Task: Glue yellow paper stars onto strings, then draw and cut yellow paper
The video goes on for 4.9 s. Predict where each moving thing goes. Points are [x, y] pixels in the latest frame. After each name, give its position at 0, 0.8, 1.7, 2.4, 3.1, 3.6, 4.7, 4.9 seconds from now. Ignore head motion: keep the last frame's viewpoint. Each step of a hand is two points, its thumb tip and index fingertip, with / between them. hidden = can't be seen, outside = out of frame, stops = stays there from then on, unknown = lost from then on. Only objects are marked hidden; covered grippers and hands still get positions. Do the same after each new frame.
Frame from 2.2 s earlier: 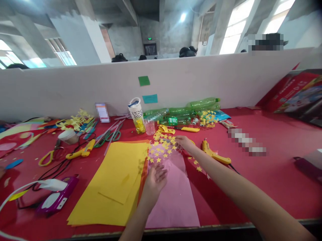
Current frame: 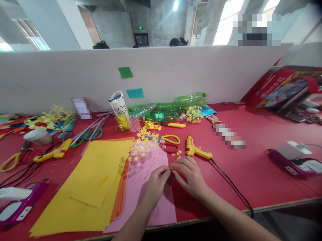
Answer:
yellow hot glue gun: [194, 149] [191, 149] [170, 176] [173, 174] [173, 176] [153, 185] stops
small yellow paper star: [171, 169] [168, 170] [139, 166] [142, 166] [143, 164] [134, 169] [139, 168] [142, 167]
left hand: [172, 170]/[176, 173] [168, 170]/[168, 175] [140, 168]/[140, 174] [143, 167]/[144, 173] [142, 170]/[145, 172] [134, 171]/[136, 176] [139, 169]/[141, 164] [141, 168]/[143, 167]
right hand: [175, 170]/[171, 168] [200, 155]/[195, 151] [164, 186]/[163, 183] [165, 182]/[168, 184] [165, 182]/[173, 184] [165, 187]/[156, 185] [146, 167]/[147, 170] [144, 167]/[146, 169]

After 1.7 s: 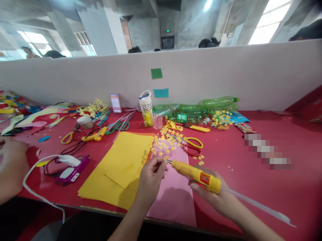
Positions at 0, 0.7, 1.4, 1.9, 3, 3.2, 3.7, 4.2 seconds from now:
yellow hot glue gun: [197, 177] [200, 175] [199, 177] [173, 182] stops
left hand: [166, 162]/[166, 168] [170, 162]/[170, 168] [169, 165]/[171, 167] [161, 164]/[162, 169] [164, 163]/[165, 159] [165, 163]/[166, 162] stops
right hand: [191, 184]/[189, 181] [192, 180]/[193, 184] [191, 181]/[198, 186] [187, 187]/[177, 182] [171, 163]/[171, 166] [168, 162]/[170, 165] [169, 160]/[172, 165] [169, 161]/[172, 164]

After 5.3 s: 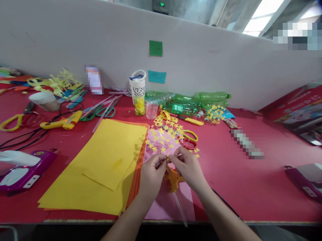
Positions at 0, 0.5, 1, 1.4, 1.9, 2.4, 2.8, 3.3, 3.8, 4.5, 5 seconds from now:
yellow hot glue gun: [174, 179] [174, 179] [174, 179] [174, 179] [174, 179] [174, 179] [174, 179] [174, 179] [172, 177] [205, 173] [203, 172]
small yellow paper star: [230, 174] [230, 174] [230, 174] [230, 174] [230, 174] [233, 177] hidden hidden [218, 202] [225, 209] hidden
left hand: [168, 160]/[169, 162] [167, 161]/[169, 162] [167, 160]/[166, 157] [163, 162]/[161, 159] [151, 155]/[146, 155] [172, 167]/[167, 165] [205, 177]/[203, 182] [198, 177]/[197, 184] [167, 166]/[165, 172] [168, 163]/[167, 167] [172, 164]/[172, 167]
right hand: [170, 156]/[176, 161] [170, 155]/[177, 161] [181, 151]/[186, 159] [191, 150]/[195, 157] [203, 158]/[200, 160] [203, 167]/[201, 171] [204, 178]/[200, 179] [198, 175]/[200, 181] [183, 180]/[175, 173] [200, 184]/[195, 180] [201, 182]/[189, 175]

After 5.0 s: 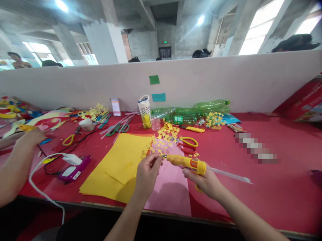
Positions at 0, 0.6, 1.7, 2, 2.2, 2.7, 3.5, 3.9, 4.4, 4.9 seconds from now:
yellow hot glue gun: [188, 164] [188, 164] [175, 179] stops
small yellow paper star: [162, 157] [162, 157] [165, 161] [170, 164] [170, 164] [170, 159] [171, 157] [170, 157] [170, 156] [168, 157]
left hand: [162, 157]/[163, 161] [162, 157]/[163, 160] [163, 161]/[165, 168] [169, 165]/[170, 173] [168, 164]/[169, 172] [168, 159]/[168, 154] [166, 159]/[169, 158] stops
right hand: [182, 170]/[177, 167] [182, 170]/[175, 162] [182, 178]/[176, 173] [175, 166]/[172, 166] [174, 164]/[173, 166] [177, 160]/[178, 163] [174, 157]/[175, 159] [174, 157]/[175, 159] [175, 155]/[175, 157] [174, 161]/[170, 158]

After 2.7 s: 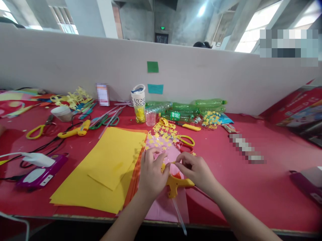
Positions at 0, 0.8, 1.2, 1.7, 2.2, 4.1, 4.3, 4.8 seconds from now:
small yellow paper star: [170, 163] [169, 159] [169, 159] [169, 158] [166, 159] [158, 156] stops
left hand: [166, 162]/[167, 156] [164, 161]/[167, 160] [164, 161]/[167, 161] [164, 161]/[168, 161] [164, 160]/[167, 161] [141, 137]/[141, 137] [139, 143]/[136, 141] [163, 165]/[160, 159]
right hand: [177, 164]/[178, 167] [173, 160]/[174, 162] [173, 160]/[174, 162] [174, 158]/[174, 159] [173, 165]/[168, 161] [184, 140]/[182, 138] [192, 155]/[191, 155] [194, 163]/[193, 166]

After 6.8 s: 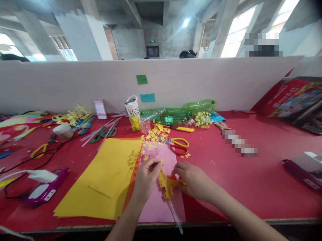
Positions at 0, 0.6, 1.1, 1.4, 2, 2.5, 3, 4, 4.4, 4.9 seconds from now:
yellow hot glue gun: [168, 184] [174, 177] [177, 163] [178, 162] [178, 162] [178, 163] [162, 182] [165, 182] stops
small yellow paper star: [162, 162] [147, 158] [149, 158] [150, 158] [151, 158] [151, 158] [148, 158] [164, 154] [162, 156] [160, 157]
left hand: [163, 163]/[163, 167] [148, 160]/[148, 164] [150, 159]/[151, 164] [150, 159]/[151, 163] [152, 159]/[153, 163] [151, 160]/[153, 162] [148, 159]/[149, 164] [154, 160]/[155, 159] [158, 160]/[159, 157] [157, 160]/[160, 158]
right hand: [179, 180]/[172, 176] [178, 181]/[175, 177] [172, 171]/[168, 167] [173, 169]/[169, 168] [173, 168]/[169, 167] [173, 169]/[174, 169] [176, 186]/[163, 181] [168, 157]/[168, 159] [165, 157]/[168, 159] [165, 158]/[165, 159]

